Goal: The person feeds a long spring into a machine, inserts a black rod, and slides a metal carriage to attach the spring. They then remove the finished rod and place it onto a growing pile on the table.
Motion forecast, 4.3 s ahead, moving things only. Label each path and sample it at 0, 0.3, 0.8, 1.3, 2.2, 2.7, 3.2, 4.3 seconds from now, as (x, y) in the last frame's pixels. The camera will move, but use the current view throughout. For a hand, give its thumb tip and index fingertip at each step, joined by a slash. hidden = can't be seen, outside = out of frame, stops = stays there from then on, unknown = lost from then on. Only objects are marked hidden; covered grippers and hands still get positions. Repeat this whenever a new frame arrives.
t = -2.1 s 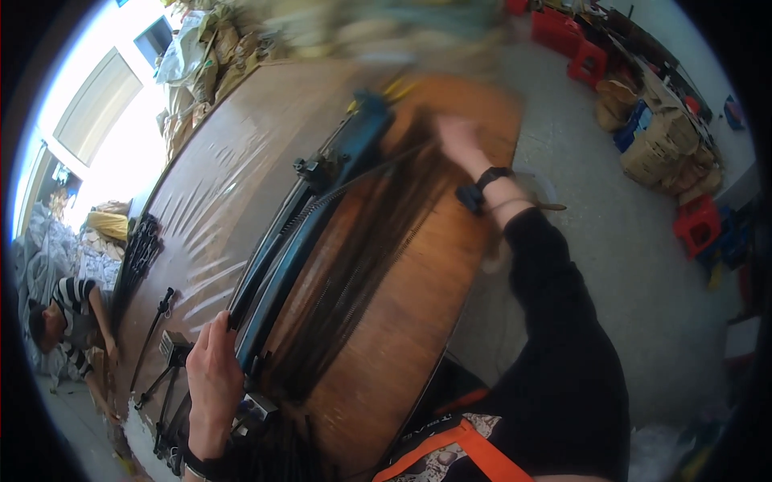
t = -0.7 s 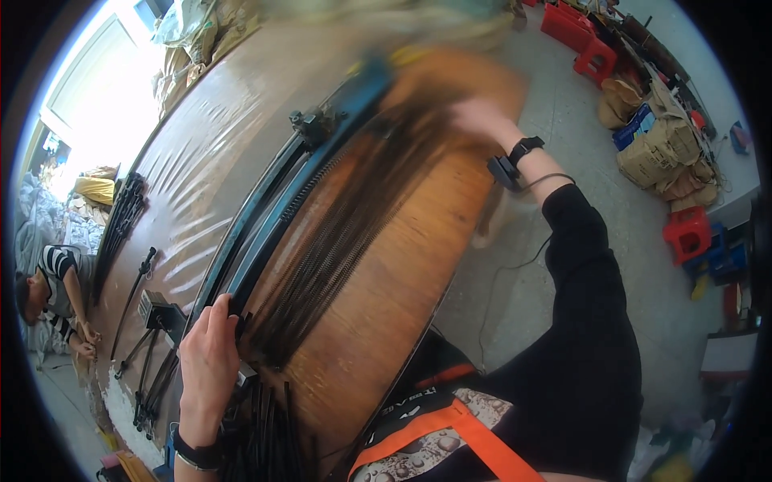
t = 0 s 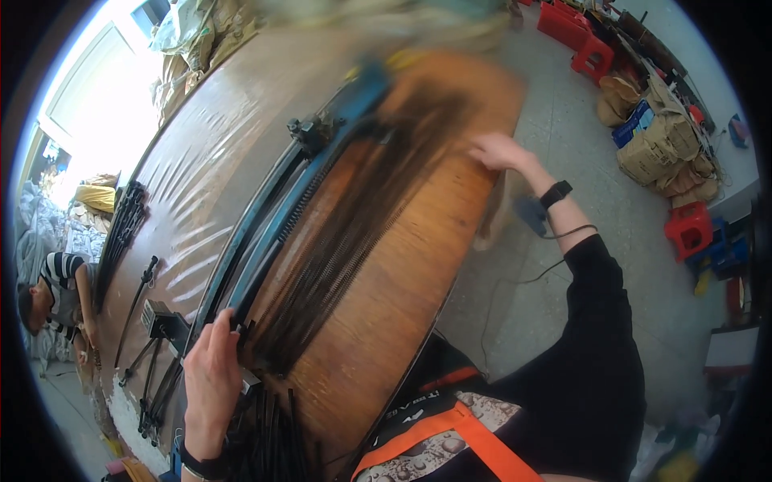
black rod with handle: (215, 352) (205, 360) (201, 413) (194, 430) (152, 445) (173, 463) (177, 427) (182, 400)
long coil spring: (326, 169) (339, 194) (308, 296) (271, 307) (172, 299) (143, 342) (219, 283) hidden
sliding metal carriage: (310, 134) (310, 134) (310, 134) (310, 134) (310, 134) (310, 134) (310, 134) (253, 230)
left hand: (231, 339)/(229, 312) (211, 353)/(211, 319) (209, 410)/(204, 383) (202, 431)/(191, 410) (155, 449)/(143, 441) (169, 463)/(160, 457) (181, 407)/(177, 399) (189, 369)/(189, 375)
right hand: (469, 148)/(471, 142) (448, 171)/(440, 141) (266, 331)/(251, 314) (258, 323)/(244, 305) (206, 320)/(197, 317) (182, 363)/(180, 357) (229, 250)/(231, 252) (263, 295)/(237, 293)

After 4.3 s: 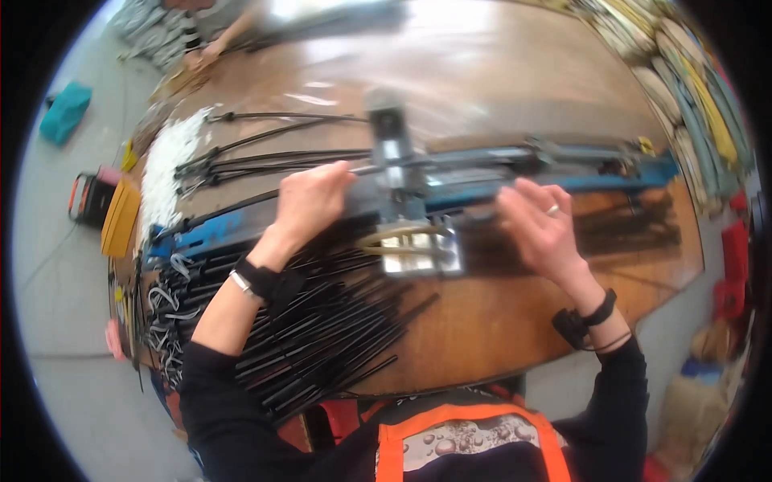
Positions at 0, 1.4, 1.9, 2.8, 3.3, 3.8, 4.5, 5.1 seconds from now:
black rod with handle: (296, 188) (247, 163) (247, 163) hidden hidden hidden hidden hidden
black rod with handle: hidden hidden (268, 312) (297, 291) (387, 189) (309, 200) (270, 249) (224, 189)
long coil spring: hidden hidden hidden (549, 255) (589, 229) (550, 211) (527, 224) (457, 125)
sliding metal carriage: (534, 158) (631, 166) stops
left hand: (353, 175)/(342, 178) (338, 268)/(330, 265) (374, 302)/(364, 299) (429, 284)/(434, 279) (446, 196)/(467, 188) (385, 202)/(417, 185) (349, 248)/(367, 227) (244, 194)/(240, 174)
right hand: (520, 213)/(514, 188) (483, 283)/(472, 274) (463, 286)/(463, 280) (532, 256)/(540, 232) (563, 206)/(578, 178) (522, 218)/(530, 191) (501, 222)/(503, 197) (508, 171)/(501, 155)

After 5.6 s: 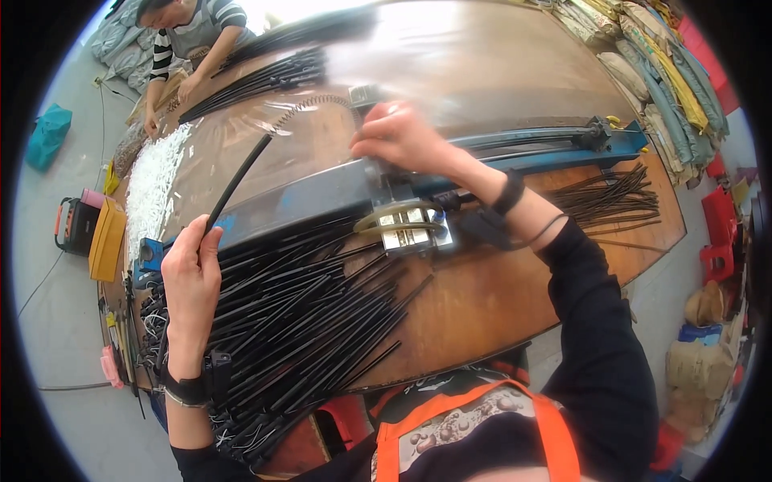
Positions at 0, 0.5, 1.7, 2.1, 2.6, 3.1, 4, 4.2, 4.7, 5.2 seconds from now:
black rod with handle: (201, 239) (236, 214) (276, 191) (272, 200) (272, 153) (255, 119) stops
black rod with handle: hidden hidden hidden hidden hidden hidden (273, 323) (316, 295) (375, 159) (284, 183)
long coil spring: (332, 100) (443, 146) hidden hidden hidden hidden hidden hidden hidden hidden
long coil spring: hidden hidden hidden hidden hidden hidden hidden hidden (558, 161) (508, 175)
sliding metal carriage: (594, 135) (594, 135) (437, 148) (419, 154) (596, 136) stops
left hand: (213, 228)/(206, 216) (280, 204)/(279, 193) (345, 164)/(332, 171) (346, 166)/(332, 173) (295, 193)/(293, 189) (335, 243)/(327, 241) (398, 299)/(390, 289) (403, 288)/(405, 278) (434, 172)/(458, 157) (400, 194)/(420, 172)
right hand: (357, 150)/(357, 144) (486, 132)/(484, 132) (485, 198)/(477, 177) (467, 205)/(468, 193) (459, 271)/(457, 263) (450, 259)/(449, 256) (456, 280)/(451, 269) (465, 275)/(462, 246) (547, 173)/(556, 150) (513, 195)/(513, 175)

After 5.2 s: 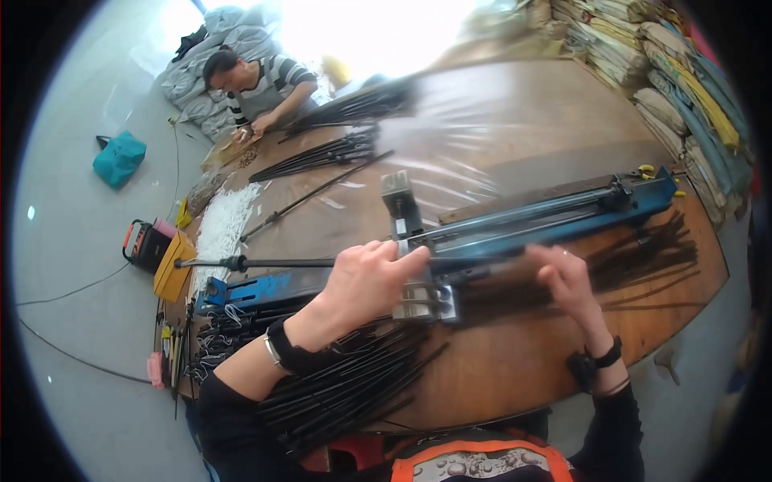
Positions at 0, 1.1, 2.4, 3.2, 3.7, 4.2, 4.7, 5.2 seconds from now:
black rod with handle: (320, 263) (262, 279) (321, 259) (327, 261) (300, 234) (304, 226) stops
black rod with handle: hidden hidden hidden hidden hidden hidden (315, 349) (332, 356)
long coil spring: (519, 252) (382, 177) (493, 220) hidden hidden hidden hidden hidden
sliding metal carriage: (618, 195) (618, 195) (618, 195) (440, 232) (615, 196) stops
left hand: (414, 275)/(431, 256) (271, 274)/(265, 272) (383, 244)/(372, 249) (378, 245)/(368, 248) (356, 229)/(349, 229) (382, 312)/(376, 311) (390, 345)/(391, 336) (390, 353)/(391, 345)
right hand: (524, 270)/(523, 251) (404, 225)/(404, 221) (522, 207)/(529, 208) (483, 281)/(482, 264) (487, 319)/(481, 309) (487, 328)/(474, 318) (470, 342)/(467, 331) (461, 341)/(463, 322)

